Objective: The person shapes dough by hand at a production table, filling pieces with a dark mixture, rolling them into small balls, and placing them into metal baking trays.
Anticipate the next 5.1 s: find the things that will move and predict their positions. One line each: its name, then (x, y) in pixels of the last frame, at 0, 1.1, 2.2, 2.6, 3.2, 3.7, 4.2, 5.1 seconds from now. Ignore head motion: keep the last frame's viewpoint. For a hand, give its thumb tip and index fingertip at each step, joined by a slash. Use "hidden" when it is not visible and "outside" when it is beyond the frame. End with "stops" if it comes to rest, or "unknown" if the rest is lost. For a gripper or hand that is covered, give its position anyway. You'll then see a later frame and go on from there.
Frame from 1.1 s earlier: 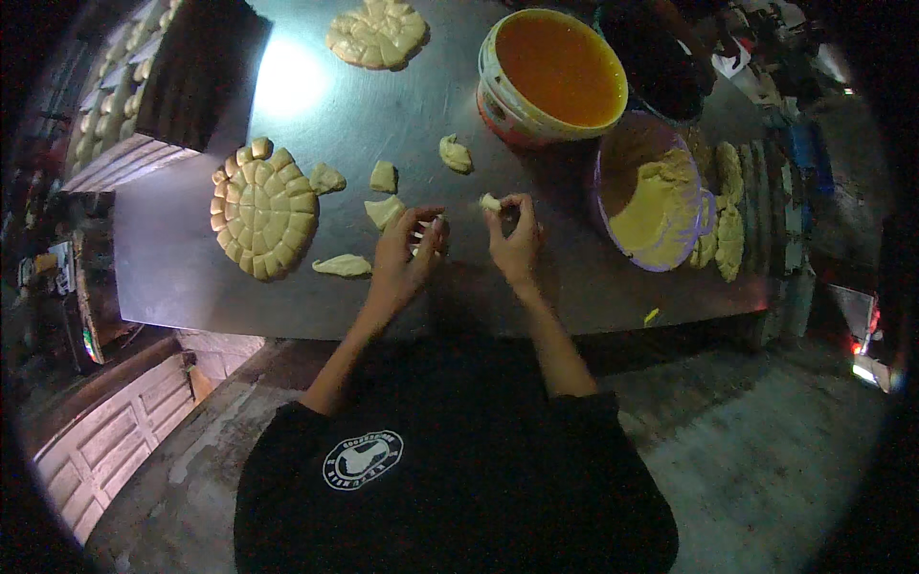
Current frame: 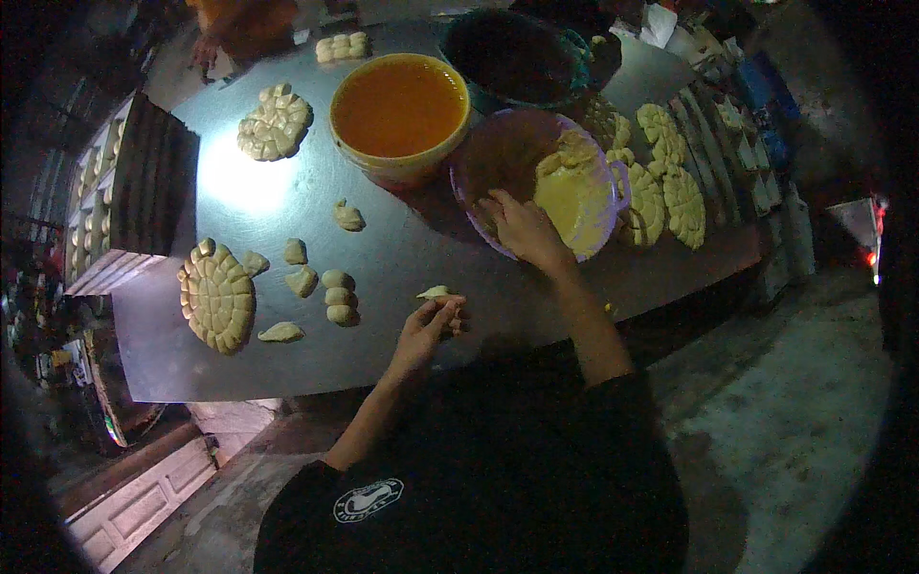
pale dough piece: hidden (349, 259) (432, 364) (399, 358) (363, 314) stops
pale dough piece: (434, 293) (434, 293) (434, 293) (434, 293) (434, 293) (471, 278) (480, 255) (492, 222)
left hand: (451, 301)/(462, 300) (342, 287)/(335, 243) (411, 342)/(436, 322) (376, 349)/(377, 334) (385, 367)/(390, 351) (450, 291)/(450, 274) (459, 424)/(488, 357) (430, 252)/(440, 236)
right hand: (488, 208)/(495, 198) (372, 273)/(342, 244) (435, 389)/(404, 343) (374, 370)/(375, 333) (444, 322)/(440, 304) (479, 274)/(474, 256) (496, 342)/(472, 270) (510, 196)/(499, 198)

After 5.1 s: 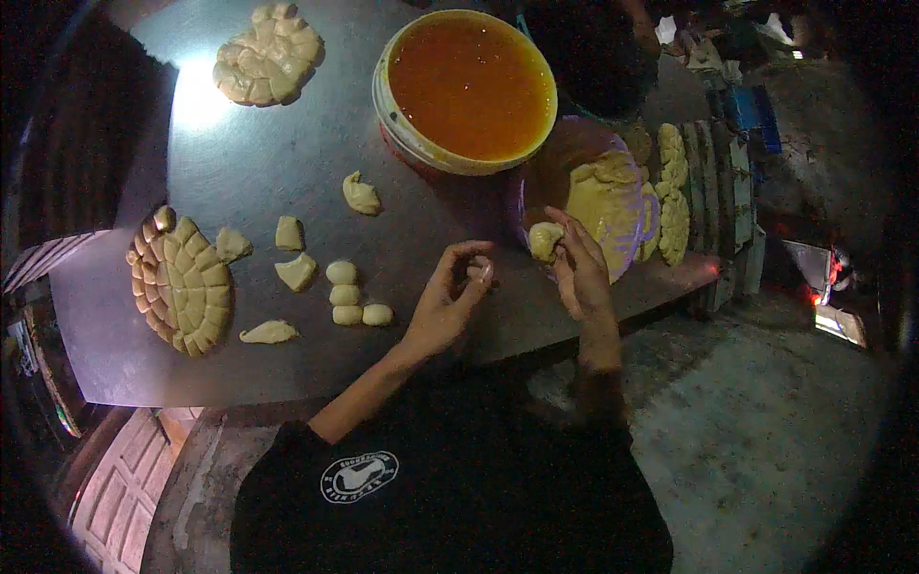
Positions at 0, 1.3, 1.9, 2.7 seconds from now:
pale dough piece: (544, 240) (590, 400) (491, 407) (390, 287)
left hand: (489, 272)/(493, 248) (575, 374)/(568, 358) (473, 367)/(469, 337) (349, 333)/(346, 328)
right hand: (573, 221)/(549, 210) (588, 395)/(598, 401) (497, 419)/(491, 392) (404, 286)/(406, 278)

